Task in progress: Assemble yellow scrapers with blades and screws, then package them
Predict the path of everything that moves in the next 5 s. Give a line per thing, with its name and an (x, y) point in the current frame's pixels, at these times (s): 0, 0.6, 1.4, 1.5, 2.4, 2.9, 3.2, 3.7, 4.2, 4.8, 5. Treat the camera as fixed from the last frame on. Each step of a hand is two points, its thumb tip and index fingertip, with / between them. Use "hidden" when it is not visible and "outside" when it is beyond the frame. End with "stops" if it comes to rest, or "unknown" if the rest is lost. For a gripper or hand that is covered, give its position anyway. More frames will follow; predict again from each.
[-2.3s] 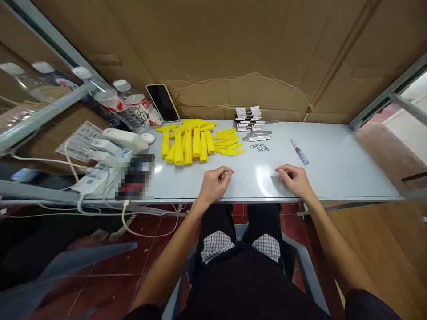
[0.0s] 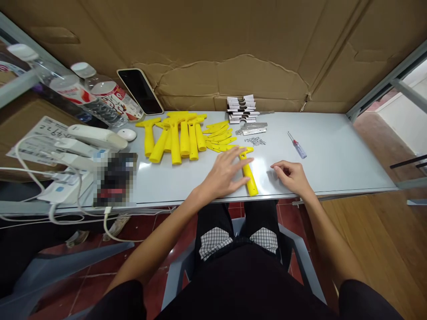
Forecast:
metal scraper blade: (254, 131) (254, 131) (253, 129) (252, 129) (245, 136) (245, 138) (245, 139) (245, 139) (244, 141) stops
left hand: (246, 175)/(251, 160) (231, 134)/(234, 134) (237, 154)/(237, 148) (236, 155)/(238, 150) (236, 145)/(235, 140) (235, 144)/(233, 139) (235, 145)/(234, 140) (235, 144)/(233, 140) stops
right hand: (274, 167)/(271, 170) (274, 145)/(270, 145) (264, 134)/(263, 133) (265, 134)/(264, 135) (253, 142)/(254, 141) (254, 141)/(254, 140) (253, 141)/(254, 141) (252, 140)/(254, 141) (250, 144)/(253, 144) (245, 145)/(250, 146) (245, 145)/(250, 146)

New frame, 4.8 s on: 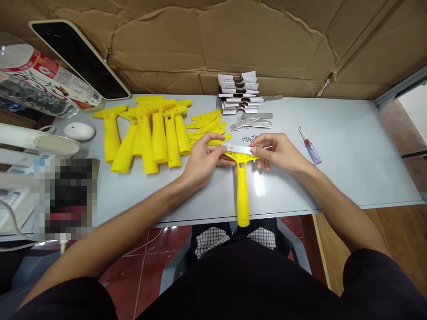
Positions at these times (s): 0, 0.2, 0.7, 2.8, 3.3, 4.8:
yellow scraper handle: (242, 187) (245, 187) (248, 184) (254, 182) (255, 181) (258, 178)
metal scraper blade: (240, 148) (240, 149) (242, 148) (244, 144) (251, 144) hidden
right hand: (243, 154)/(250, 150) (243, 154)/(250, 150) (251, 150)/(250, 146) (256, 148)/(257, 144) (257, 147)/(257, 142) (258, 143)/(262, 139)

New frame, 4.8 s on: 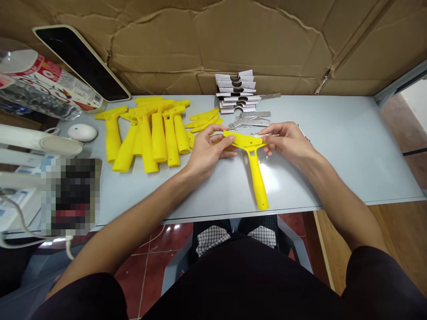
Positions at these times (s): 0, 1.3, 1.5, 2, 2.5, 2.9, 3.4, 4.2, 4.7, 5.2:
yellow clamp plate: (244, 140) (247, 143) (247, 143) (246, 145) (247, 144) (248, 144) (249, 145) (249, 144) (250, 149) (251, 150)
left hand: (236, 137)/(227, 131) (240, 145)/(234, 140) (241, 146)/(234, 140) (241, 146)/(236, 139) (235, 138)/(237, 138) (238, 141)/(239, 146) (239, 144)/(238, 146) (235, 144)/(236, 146) (237, 147)/(236, 150) (237, 147)/(237, 151)
right hand: (255, 141)/(259, 137) (254, 136)/(256, 138) (254, 132)/(257, 138) (252, 142)/(256, 138) (255, 142)/(256, 136) (255, 141)/(256, 137) (255, 142)/(256, 138) (256, 142)/(258, 137) (255, 146)/(259, 141) (256, 151)/(260, 148)

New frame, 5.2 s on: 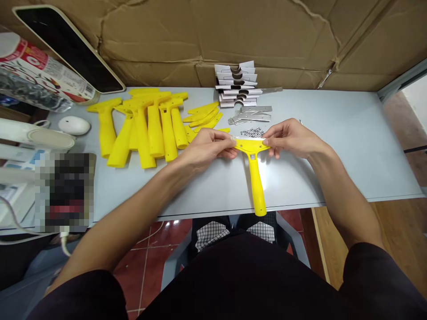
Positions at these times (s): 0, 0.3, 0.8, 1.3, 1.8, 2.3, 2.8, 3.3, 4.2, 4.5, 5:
metal scraper blade: (252, 139) (251, 138) (252, 138) (251, 138) (251, 144) (252, 144) (240, 143) (249, 141) (249, 136) stops
left hand: (237, 143)/(237, 146) (237, 143)/(236, 144) (237, 144)/(237, 145) (235, 143)/(235, 144) (236, 147)/(237, 149) (237, 147)/(238, 148) (240, 148)/(240, 150) (238, 146)/(239, 148) (238, 142)/(236, 142) (238, 141)/(238, 135) (241, 145)/(237, 136)
right hand: (256, 147)/(261, 143) (256, 148)/(262, 143) (257, 146)/(261, 140) (260, 132)/(266, 133) (272, 134)/(269, 135) (272, 137)/(269, 139) (247, 147)/(244, 151) (257, 138)/(249, 138) (257, 148)/(260, 144) stops

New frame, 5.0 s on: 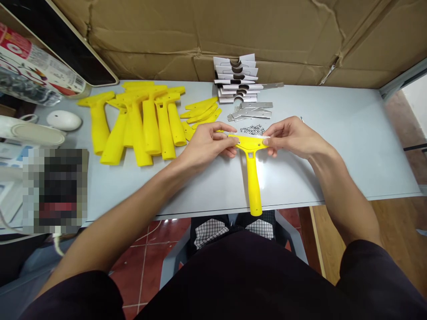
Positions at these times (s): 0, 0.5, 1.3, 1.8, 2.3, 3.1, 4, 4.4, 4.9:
yellow scraper handle: (253, 177) (253, 178) (253, 175) (245, 172) (243, 165) (235, 175) (219, 187) (221, 188) (221, 190)
metal scraper blade: (250, 135) (249, 137) (250, 134) (249, 126) hidden hidden (227, 142) stops
yellow clamp plate: (250, 143) (249, 144) (250, 141) (249, 134) (247, 137) (244, 139) hidden hidden hidden
small screw: (240, 142) (239, 144) (240, 140) (239, 131) hidden hidden hidden hidden hidden
small screw: hidden hidden hidden hidden hidden hidden hidden (257, 143) (250, 151)
left hand: (241, 142)/(236, 133) (239, 145)/(236, 135) (239, 139)/(236, 138) (251, 156)/(235, 123) (249, 157)/(235, 133) (249, 168)/(240, 145) (232, 174)/(224, 178) (235, 175)/(225, 182) (235, 177)/(225, 186)
right hand: (256, 147)/(261, 143) (255, 148)/(260, 143) (258, 146)/(263, 140) (255, 141)/(264, 135) (254, 145)/(261, 137) (272, 102)/(263, 130) (269, 137)/(266, 138) (257, 143)/(257, 145) (249, 156)/(250, 154)

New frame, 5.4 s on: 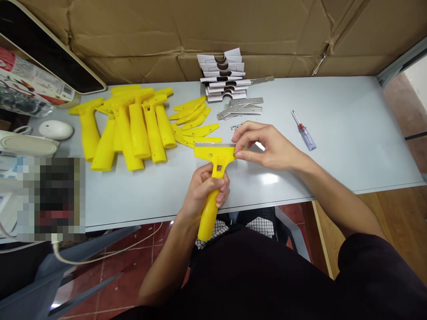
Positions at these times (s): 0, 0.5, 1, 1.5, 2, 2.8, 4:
small screwdriver: (304, 132) (304, 132) (304, 132) (304, 132) (291, 143) (270, 162) (252, 139)
right hand: (235, 158)/(237, 158) (231, 165)/(239, 147) (236, 144)/(238, 143) (239, 148)/(239, 147) (271, 121)/(270, 125) (271, 167)/(263, 164) (250, 147)/(244, 147)

